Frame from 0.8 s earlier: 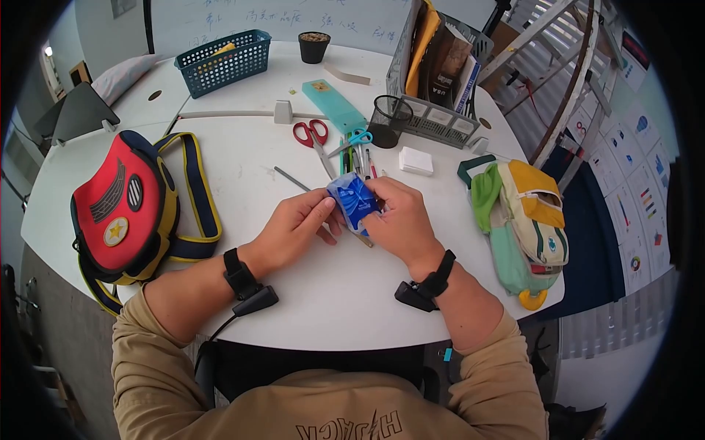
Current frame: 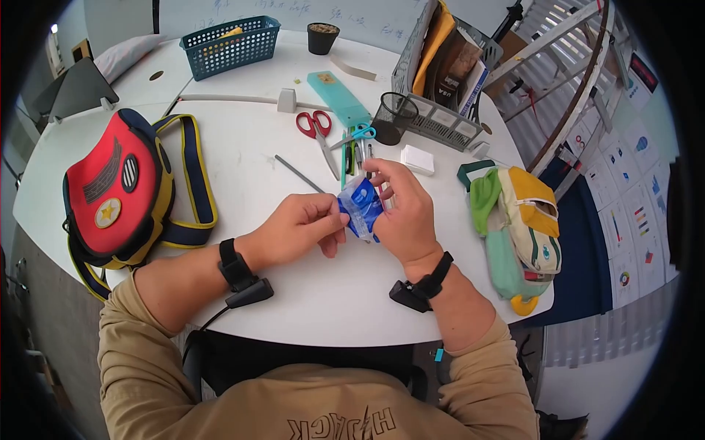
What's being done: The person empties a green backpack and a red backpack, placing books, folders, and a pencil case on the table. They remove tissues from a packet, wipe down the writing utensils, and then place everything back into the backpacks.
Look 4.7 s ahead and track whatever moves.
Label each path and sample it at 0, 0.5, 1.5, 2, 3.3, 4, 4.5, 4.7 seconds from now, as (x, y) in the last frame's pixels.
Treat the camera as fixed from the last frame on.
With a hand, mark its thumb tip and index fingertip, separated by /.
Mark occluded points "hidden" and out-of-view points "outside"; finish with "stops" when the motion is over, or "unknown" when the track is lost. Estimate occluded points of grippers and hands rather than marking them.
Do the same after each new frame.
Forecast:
blue plastic tissue packet: (360, 207) (347, 195) (354, 205) (356, 204) (344, 189) (339, 186) stops
left hand: (345, 218)/(343, 232) (338, 196)/(348, 186) (335, 192)/(353, 194) (337, 196)/(356, 197) (340, 206)/(337, 172) (336, 200)/(330, 169) stops
right hand: (376, 200)/(370, 165) (357, 204)/(361, 171) (370, 203)/(362, 172) (371, 199)/(366, 175) (418, 163)/(423, 146) (428, 165)/(435, 155) (434, 167)/(438, 155) (437, 162)/(439, 154)

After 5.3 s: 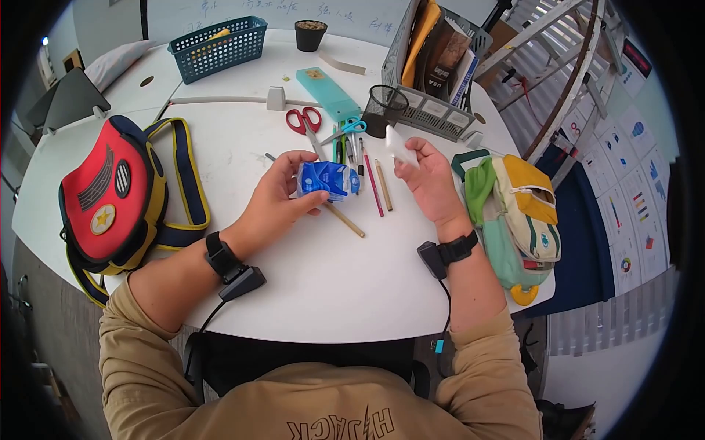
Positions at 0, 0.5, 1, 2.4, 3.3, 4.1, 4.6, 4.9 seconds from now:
blue plastic tissue packet: (327, 179) (323, 182) (328, 188) (326, 190) (321, 186) (320, 188) (320, 194) (324, 197)
folded white tissue: (399, 146) (364, 186) (366, 191) (364, 191) (357, 183) (350, 189) (345, 196) (346, 201)
left hand: (326, 196)/(317, 159) (326, 201)/(323, 164) (330, 208)/(330, 171) (329, 211)/(331, 174) (326, 207)/(325, 172) (328, 213)/(325, 173) (329, 218)/(330, 175) (333, 224)/(334, 179)
right hand: (402, 159)/(404, 150) (368, 203)/(374, 190) (368, 205)/(374, 192) (369, 209)/(365, 189) (367, 186)/(358, 182) (360, 182)/(363, 175) (355, 190)/(359, 178) (354, 187)/(359, 170)

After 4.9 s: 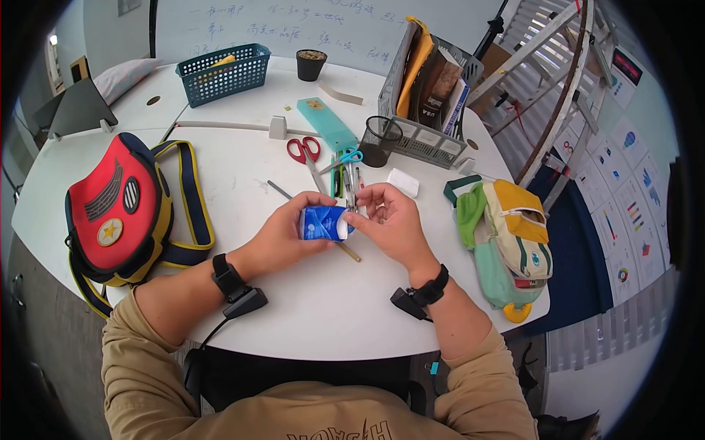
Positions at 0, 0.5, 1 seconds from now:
folded white tissue: (343, 227) (338, 223) (328, 226)
left hand: (331, 249)/(332, 206) (331, 244)/(326, 199) (323, 231)/(316, 194)
right hand: (350, 214)/(355, 198) (348, 218)/(351, 214) (339, 229)/(341, 225)

